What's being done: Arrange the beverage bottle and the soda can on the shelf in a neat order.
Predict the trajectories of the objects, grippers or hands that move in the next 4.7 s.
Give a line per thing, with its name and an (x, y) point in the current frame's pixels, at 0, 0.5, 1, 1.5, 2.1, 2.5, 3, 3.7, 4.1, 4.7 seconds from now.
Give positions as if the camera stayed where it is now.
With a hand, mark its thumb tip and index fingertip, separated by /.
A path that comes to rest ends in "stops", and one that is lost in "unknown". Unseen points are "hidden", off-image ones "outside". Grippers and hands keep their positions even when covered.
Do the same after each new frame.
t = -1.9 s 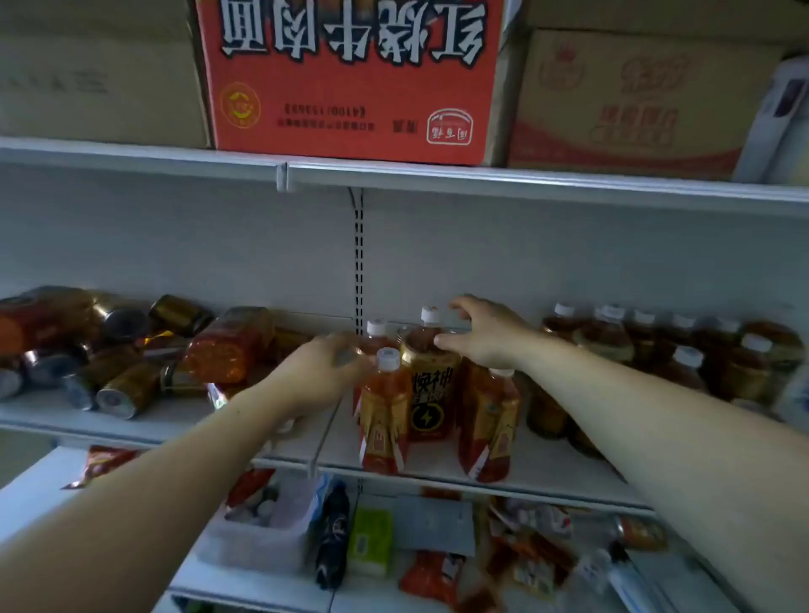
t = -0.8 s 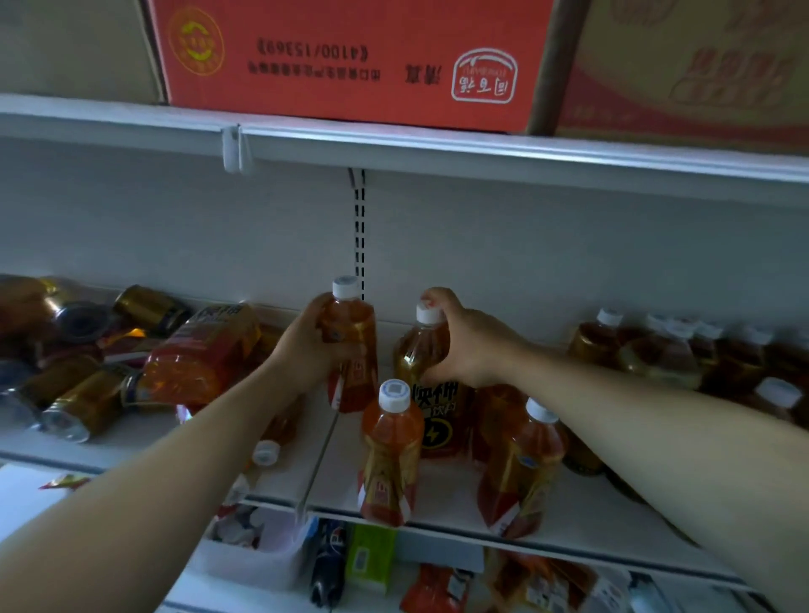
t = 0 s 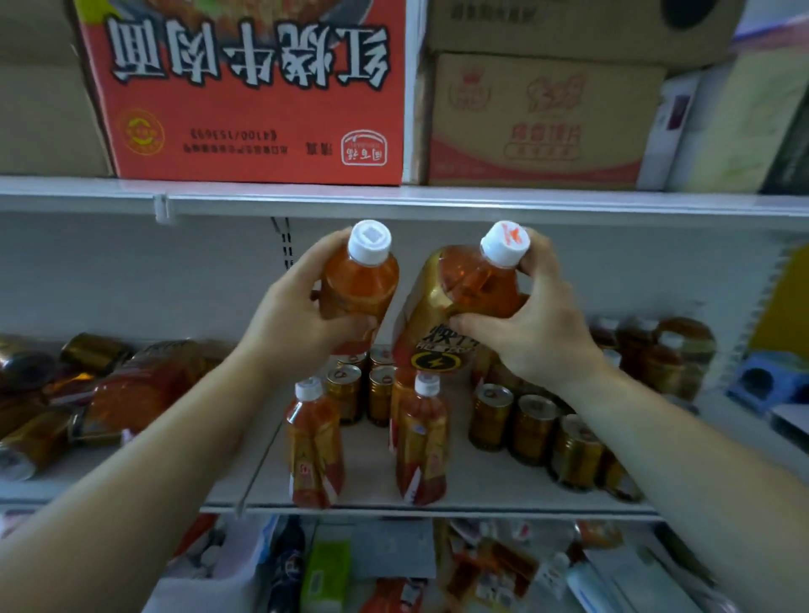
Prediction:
large energy drink bottle with lightning logo: (455, 307) outside outside (780, 390) (722, 383) stops
small amber drink bottle with white cap: (358, 293) (674, 371) (730, 355) (755, 358) (742, 356) (662, 383) (547, 447) (533, 428) stops
gold drink can: (533, 427) (533, 427) (533, 427) (533, 427) (533, 427) (533, 427) (533, 427) (568, 452) (551, 453) (589, 450)
gold drink can: (576, 451) (576, 451) (576, 451) (576, 451) (576, 451) (576, 451) (606, 465) (623, 466) (638, 472) (673, 424)
left hand: (370, 321)/(358, 233) (695, 390)/(668, 306) (756, 353)/(719, 303) (771, 358)/(751, 320) (749, 354)/(737, 316) (677, 377)/(647, 337) (569, 446)/(525, 399) (631, 452)/(596, 396) (625, 483)/(585, 431) (655, 463)/(595, 391)
right hand: (453, 320)/(496, 241) (794, 365)/outside (801, 353)/outside (767, 377)/(781, 341) (719, 376)/(706, 330) (678, 410)/(650, 363) (624, 468)/(602, 415) (642, 477)/(618, 415) (659, 494)/(629, 418) (677, 432)/(672, 359)

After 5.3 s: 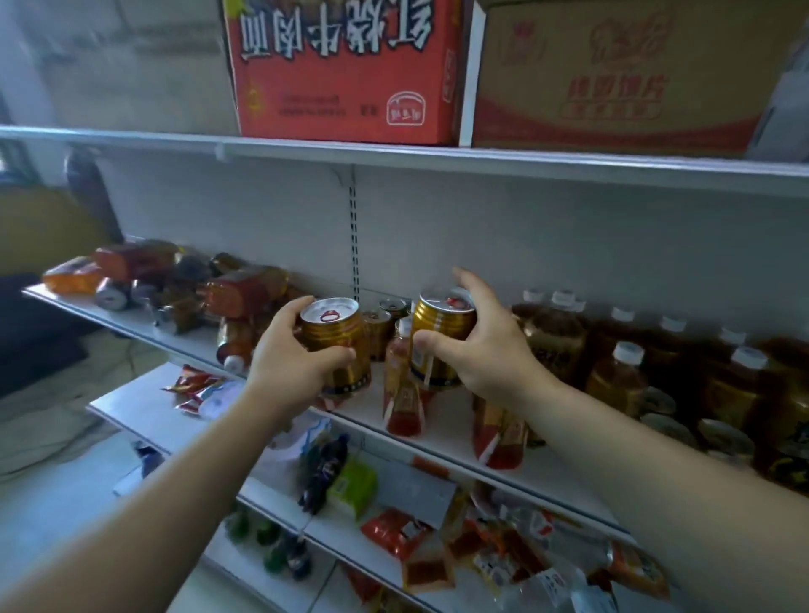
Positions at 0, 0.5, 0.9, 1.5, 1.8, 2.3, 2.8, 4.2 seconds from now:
small amber drink bottle with white cap: (403, 382) (403, 382) (403, 382) (403, 382) (261, 325) (243, 316) (273, 332) (569, 430)
small amber drink bottle with white cap: (499, 430) (499, 430) (499, 430) (499, 430) (499, 430) (499, 430) (478, 414) (621, 457)
gold drink can: (335, 345) (255, 320) (294, 332) (320, 336) stops
gold drink can: (441, 337) (328, 319) (342, 320) (347, 335) (335, 345) (347, 351) (354, 352) (354, 352)
left hand: (353, 350)/(318, 292) (255, 321)/(241, 278) (298, 339)/(289, 303) (309, 329)/(315, 300) (303, 355)/(308, 313) (283, 355)/(287, 307) (301, 368)/(311, 314) (572, 448)/(553, 367)
right hand: (412, 332)/(453, 262) (317, 315)/(358, 264) (331, 319)/(363, 273) (331, 334)/(364, 288) (318, 343)/(358, 299) (329, 349)/(366, 318) (364, 342)/(425, 306) (609, 411)/(650, 395)

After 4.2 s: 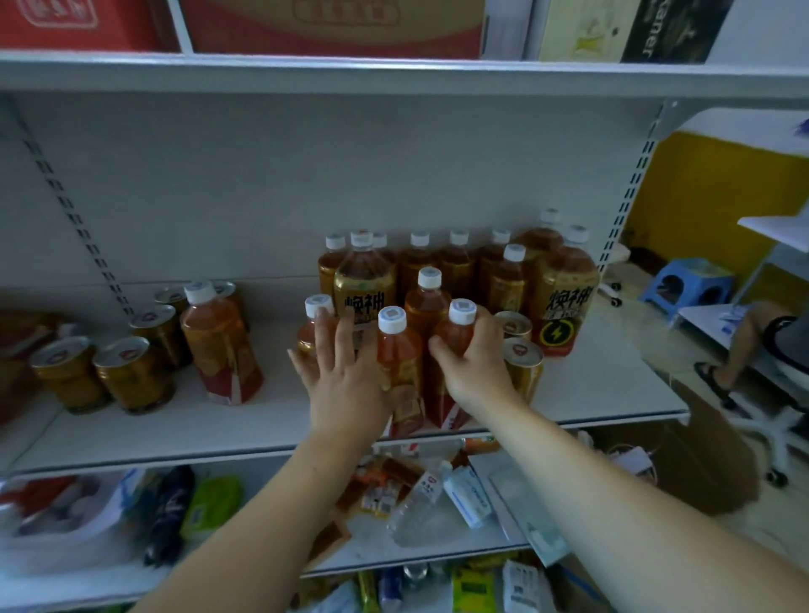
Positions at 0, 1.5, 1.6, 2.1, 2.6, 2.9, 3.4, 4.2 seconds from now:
small amber drink bottle with white cap: (398, 373) (383, 364) stops
small amber drink bottle with white cap: (451, 367) (442, 353) stops
gold drink can: (521, 369) (521, 369) (514, 373) (591, 370) (620, 360) (568, 350) (207, 414) (146, 397)
gold drink can: (512, 329) (512, 329) (512, 329) (516, 341) (561, 352) (491, 376) (82, 467) (66, 407)
left hand: (408, 384)/(371, 313) (487, 407)/(469, 348) (507, 401)/(489, 342) (524, 352)/(501, 306) (577, 359)/(555, 327) (499, 369)/(473, 339) (93, 463)/(39, 428) (65, 419)/(39, 380)
right hand: (429, 338)/(458, 310) (513, 349)/(524, 307) (510, 384)/(518, 330) (577, 380)/(592, 340) (606, 360)/(626, 320) (550, 349)/(568, 297) (162, 428)/(208, 344) (108, 416)/(159, 352)

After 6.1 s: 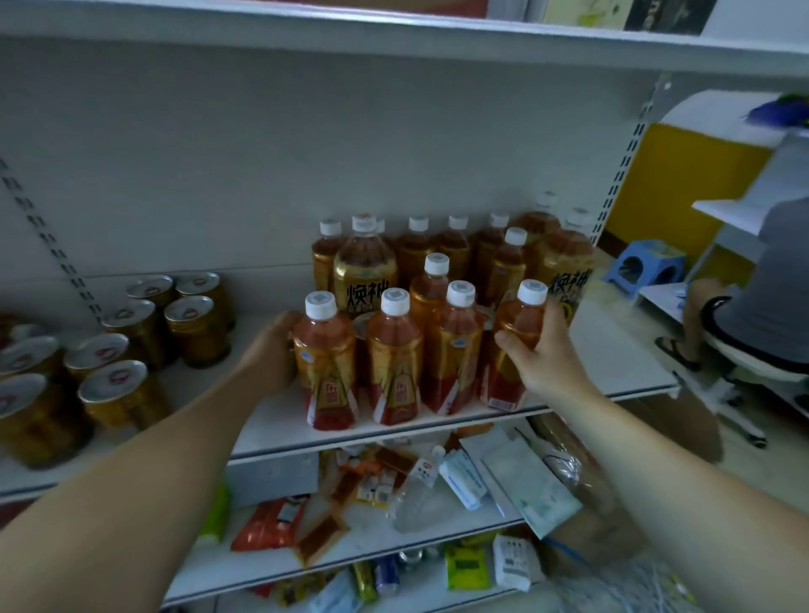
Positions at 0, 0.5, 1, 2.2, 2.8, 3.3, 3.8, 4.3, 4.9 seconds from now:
small amber drink bottle with white cap: (326, 363) (326, 363) (320, 368) (265, 266) stops
small amber drink bottle with white cap: (394, 359) (394, 359) (394, 359) (386, 364) (349, 356) (266, 315) stops
small amber drink bottle with white cap: (453, 350) (453, 350) (453, 350) (453, 350) (453, 350) (453, 350) (430, 351) (308, 336) (313, 334)
gold drink can: (286, 348) (236, 394) (178, 366) (173, 356) stops
gold drink can: hidden hidden hidden (363, 347) (273, 377) (254, 396) (285, 396) (229, 408) (202, 407)
left hand: (328, 350)/(330, 346) (235, 392)/(226, 346) (182, 358)/(176, 321) (348, 349)/(360, 295) (272, 392)/(260, 346) (260, 413)/(236, 363) (298, 416)/(273, 355) (245, 426)/(206, 359) (216, 413)/(168, 348)
right hand: (493, 332)/(519, 297) (496, 320)/(562, 277) (286, 357)/(289, 290) (361, 349)/(378, 293) (329, 353)/(319, 290) (259, 317)/(249, 239) (408, 344)/(404, 303) (273, 315)/(268, 264) (319, 420)/(342, 384)

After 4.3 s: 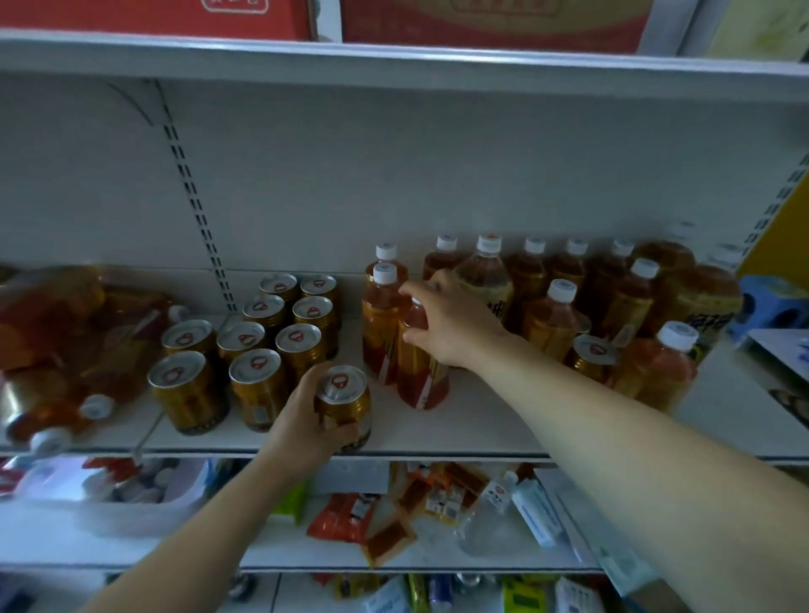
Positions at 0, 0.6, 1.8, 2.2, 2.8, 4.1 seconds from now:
small amber drink bottle with white cap: (654, 373) (654, 373) (711, 389) (630, 393) (486, 365) (485, 360)
gold drink can: (344, 407) (322, 403) (302, 390) stops
gold drink can: (590, 360) (590, 360) (579, 391) (509, 410) (350, 392) (357, 358)
gold drink can: hidden hidden (579, 337) (579, 337) (579, 337) (455, 428)
left hand: (362, 428)/(331, 359) (338, 411)/(303, 346) (607, 402)/(611, 360) (543, 425)/(542, 381) (364, 403)/(365, 357) (254, 395)/(216, 331)
right hand: (399, 327)/(398, 278) (425, 433)/(445, 399) (681, 373)/(717, 347) (604, 383)/(637, 338) (500, 341)/(523, 312) (426, 441)/(457, 391)

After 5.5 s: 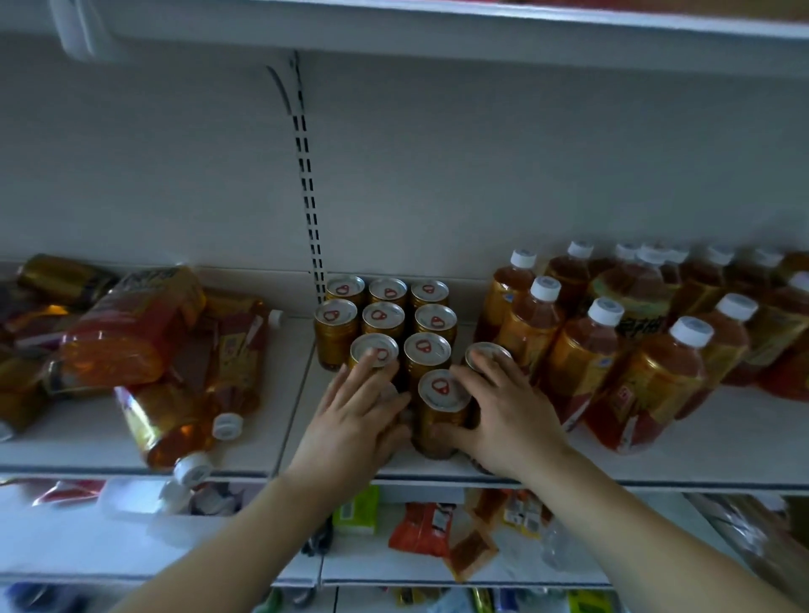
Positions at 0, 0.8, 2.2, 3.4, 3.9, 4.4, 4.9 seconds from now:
large energy drink bottle with gold label: (629, 301) (629, 301) (622, 304) outside (803, 387) outside outside
gold drink can: (374, 360) (327, 356) (327, 356) hidden hidden hidden hidden
gold drink can: hidden (374, 422) (434, 414) hidden hidden hidden hidden
gold drink can: hidden (324, 428) (393, 409) hidden hidden hidden hidden
gold drink can: (441, 412) hidden (478, 407) hidden hidden hidden hidden
left hand: (405, 426)/(406, 397) (316, 397)/(322, 353) (675, 363)/(623, 282) outside outside/(799, 359) outside (788, 328)/(762, 258)
right hand: (429, 425)/(450, 357) (328, 435)/(343, 352) (680, 261)/(688, 234) outside outside outside outside

